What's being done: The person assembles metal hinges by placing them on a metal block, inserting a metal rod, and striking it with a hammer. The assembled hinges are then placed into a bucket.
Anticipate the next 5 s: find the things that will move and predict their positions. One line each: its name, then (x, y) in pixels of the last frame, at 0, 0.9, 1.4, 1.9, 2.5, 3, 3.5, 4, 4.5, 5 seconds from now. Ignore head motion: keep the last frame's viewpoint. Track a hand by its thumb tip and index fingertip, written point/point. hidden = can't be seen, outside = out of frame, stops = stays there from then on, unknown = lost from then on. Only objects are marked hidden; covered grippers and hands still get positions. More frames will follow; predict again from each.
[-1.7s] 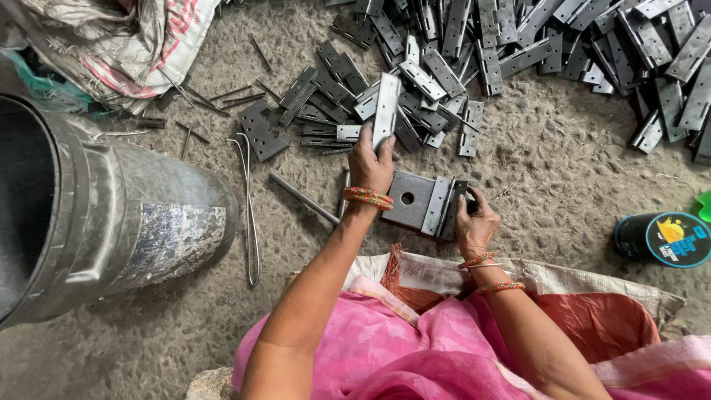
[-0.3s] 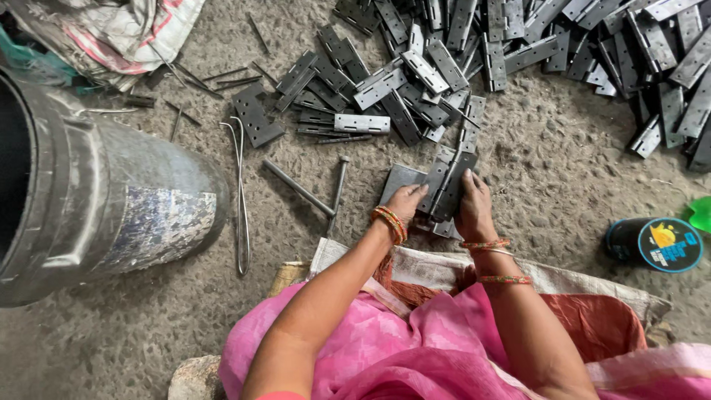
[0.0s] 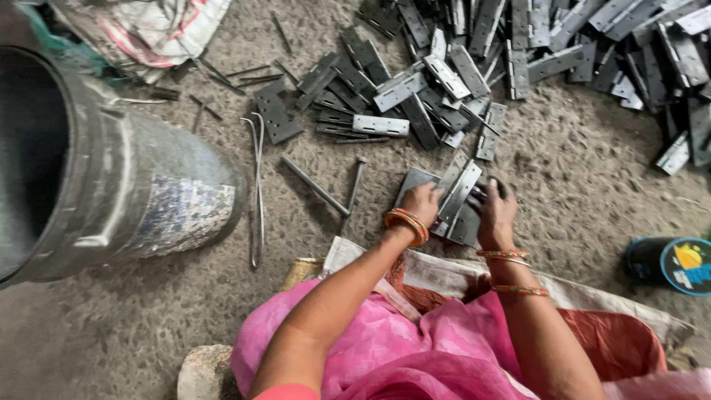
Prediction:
stack of metal hinges: (464, 222) (465, 208) (464, 208) (464, 208) (466, 208) (469, 221) (469, 221) (470, 206) stops
steel hinge: (457, 191) (460, 210) (457, 209) (455, 206) (456, 204) hidden hidden hidden hidden hidden
steel hinge: (381, 126) (386, 122) (392, 138) (445, 94) (436, 178) (459, 197) (471, 207) (465, 204) stops
dark steel hinge: (420, 121) (420, 121) (420, 121) (420, 121) (420, 121) (420, 121) (420, 121) (420, 121) (422, 121) (386, 100)
left hand: (442, 187)/(438, 189) (379, 118)/(378, 106) (379, 140)/(378, 137) (419, 121)/(413, 110) (421, 197)/(414, 189) (447, 185)/(446, 186) (458, 228)/(445, 219) (428, 148)/(413, 142) (428, 132)/(415, 134) (378, 105)/(369, 95)
right hand: (493, 181)/(488, 178) (466, 205)/(501, 191) (461, 207)/(492, 189) (459, 203)/(489, 186) (473, 183)/(493, 174) (465, 181)/(464, 181) (506, 185)/(500, 190) (457, 202)/(490, 190) (456, 205)/(491, 192) (459, 200)/(489, 191)

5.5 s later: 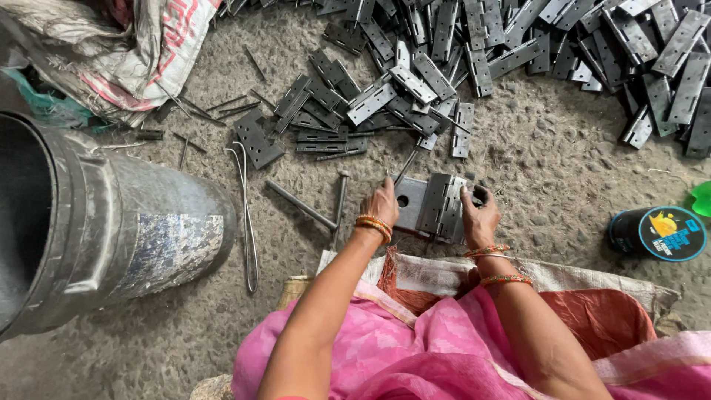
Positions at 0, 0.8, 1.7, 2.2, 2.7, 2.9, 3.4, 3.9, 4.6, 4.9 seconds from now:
stack of metal hinges: (446, 207) (368, 225) (368, 225) (368, 225) (368, 225) (368, 225) (368, 225) (368, 225) (455, 219) (474, 223)
dark steel hinge: (407, 164) (381, 171) (408, 149) (401, 148) (418, 187) (414, 188) (419, 191) (444, 200) hidden hidden
left hand: (392, 197)/(388, 186) (384, 170)/(381, 169) (402, 170)/(396, 157) (393, 157)/(381, 151) (421, 196)/(412, 191) (416, 205)/(411, 199) (416, 213)/(422, 204) (408, 202)/(399, 204) (435, 213)/(435, 196) (450, 215)/(452, 199)
right hand: (462, 186)/(476, 183) (399, 139)/(390, 148) (420, 132)/(417, 140) (412, 135)/(423, 127) (435, 154)/(424, 183) (431, 155)/(422, 179) (435, 160)/(423, 172) (495, 168)/(481, 181) (442, 188)/(476, 185) (454, 194)/(487, 197)

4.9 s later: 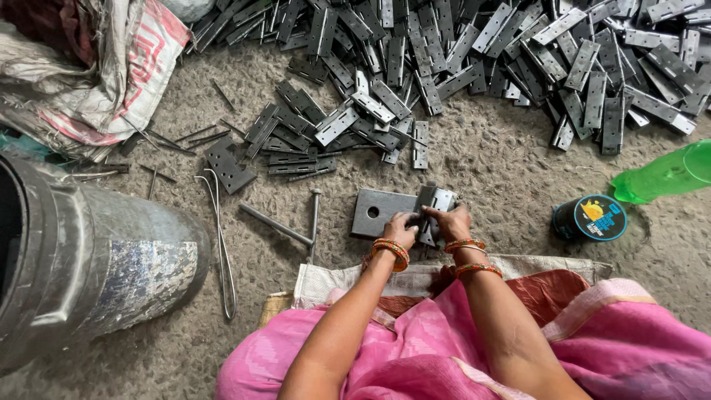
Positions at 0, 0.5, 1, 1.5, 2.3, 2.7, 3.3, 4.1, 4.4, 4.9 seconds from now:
thick metal striking rod: (277, 224) (277, 224) (277, 224) (277, 224) (277, 224) (270, 205) (94, 260) (69, 267) (383, 196) (191, 216)
stack of metal hinges: (433, 213) (416, 222) (393, 216) (369, 214) (371, 207) (409, 204) (417, 205) (414, 208) (417, 211) (413, 206)
left hand: (419, 226)/(419, 211) (418, 226)/(407, 214) (386, 218)/(385, 194) (383, 216)/(380, 185) (301, 228)/(290, 238) (278, 206)/(288, 215) (256, 239)/(225, 190) (247, 247)/(222, 196) (375, 223)/(368, 216) (310, 229)/(305, 202)
right hand: (420, 205)/(450, 206) (411, 211)/(424, 213) (397, 217)/(404, 196) (398, 213)/(398, 190) (396, 209)/(400, 190) (382, 207)/(387, 192) stops

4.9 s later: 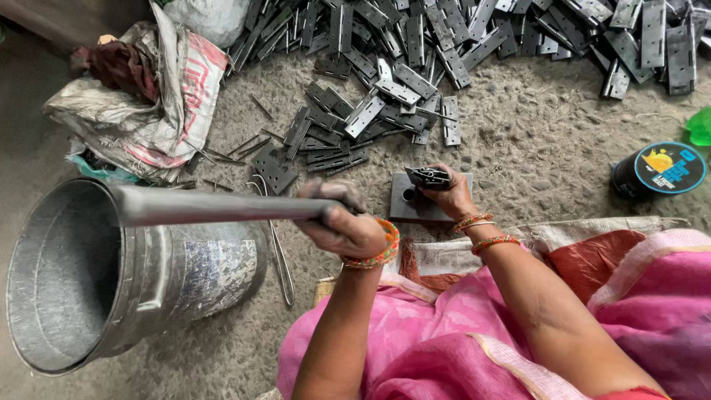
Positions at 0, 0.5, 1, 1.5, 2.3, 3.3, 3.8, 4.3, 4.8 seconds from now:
thick metal striking rod: (228, 208) (385, 155) (421, 183) (278, 142) (345, 160) (416, 178) (437, 184) (396, 152) (369, 148)
left hand: (337, 213)/(331, 189) (388, 195)/(388, 195) (419, 208)/(412, 209) (352, 190)/(352, 172) (383, 196)/(381, 179) (411, 205)/(406, 210) (429, 209)/(418, 215) (403, 192)/(396, 197) (385, 198)/(384, 199)

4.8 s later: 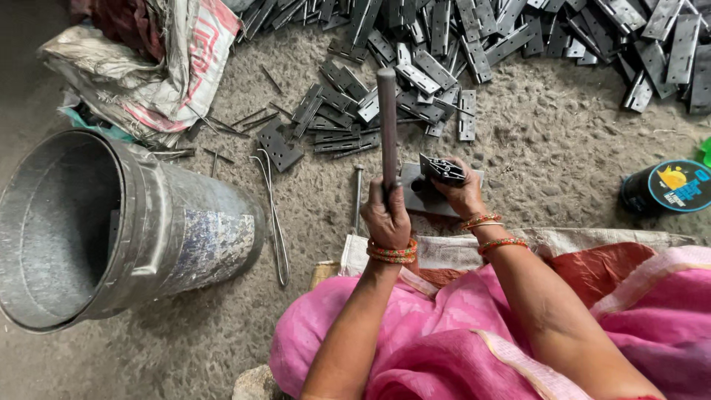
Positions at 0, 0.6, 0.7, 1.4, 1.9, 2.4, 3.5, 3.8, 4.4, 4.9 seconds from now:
thick metal striking rod: (389, 133) (336, 174) (318, 187) (322, 204) stops
bent wire tongs: (274, 217) (274, 217) (274, 217) (274, 217) (274, 217) (274, 217) (274, 217) (275, 207) (300, 173) (305, 198)
stack of metal hinges: (442, 170) (445, 170) (445, 170) (464, 189) (425, 174) (395, 196) (91, 246) stops
left hand: (396, 187)/(394, 188) (343, 186)/(359, 199) (332, 192)/(348, 203) (402, 188)/(394, 181) (431, 206)/(425, 187) (419, 233)/(409, 213) (295, 256)/(282, 255) (296, 246)/(276, 240) (305, 206)/(307, 190) (319, 201)/(322, 202)
right hand: (430, 177)/(436, 162) (431, 178)/(436, 158) (431, 178)/(437, 158) (469, 169)/(468, 180) (420, 164)/(422, 152) (386, 190)/(384, 151) (377, 171)/(370, 149) (358, 188)/(351, 166) (340, 173)/(348, 165) (342, 176)/(355, 161)

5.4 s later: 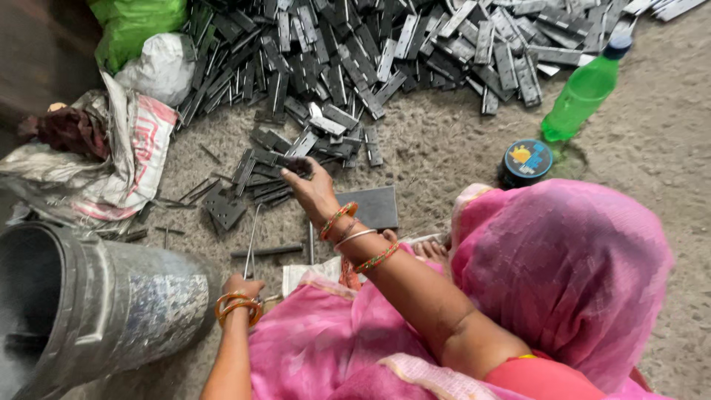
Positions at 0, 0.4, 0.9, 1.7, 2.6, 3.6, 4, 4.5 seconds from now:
bent wire tongs: (251, 244) (253, 203) (187, 263) (212, 258) (228, 279) stops
folded steel hinge: (288, 191) (288, 191) (288, 191) (288, 191) (288, 191) (288, 191) (300, 194) (322, 181)
left hand: (266, 280)/(250, 281) (254, 252)/(237, 236) (190, 307)/(166, 295) (210, 296)/(197, 285) (271, 263)/(259, 253) (280, 222)/(256, 230) (299, 216)/(297, 227) (325, 196)/(325, 196)
right hand: (282, 173)/(285, 165) (292, 144)/(294, 130) (394, 177)/(394, 173) (384, 203)/(381, 197) (414, 181)/(409, 182) (398, 209)/(394, 209) (398, 209)/(395, 207) (395, 216)/(394, 213)

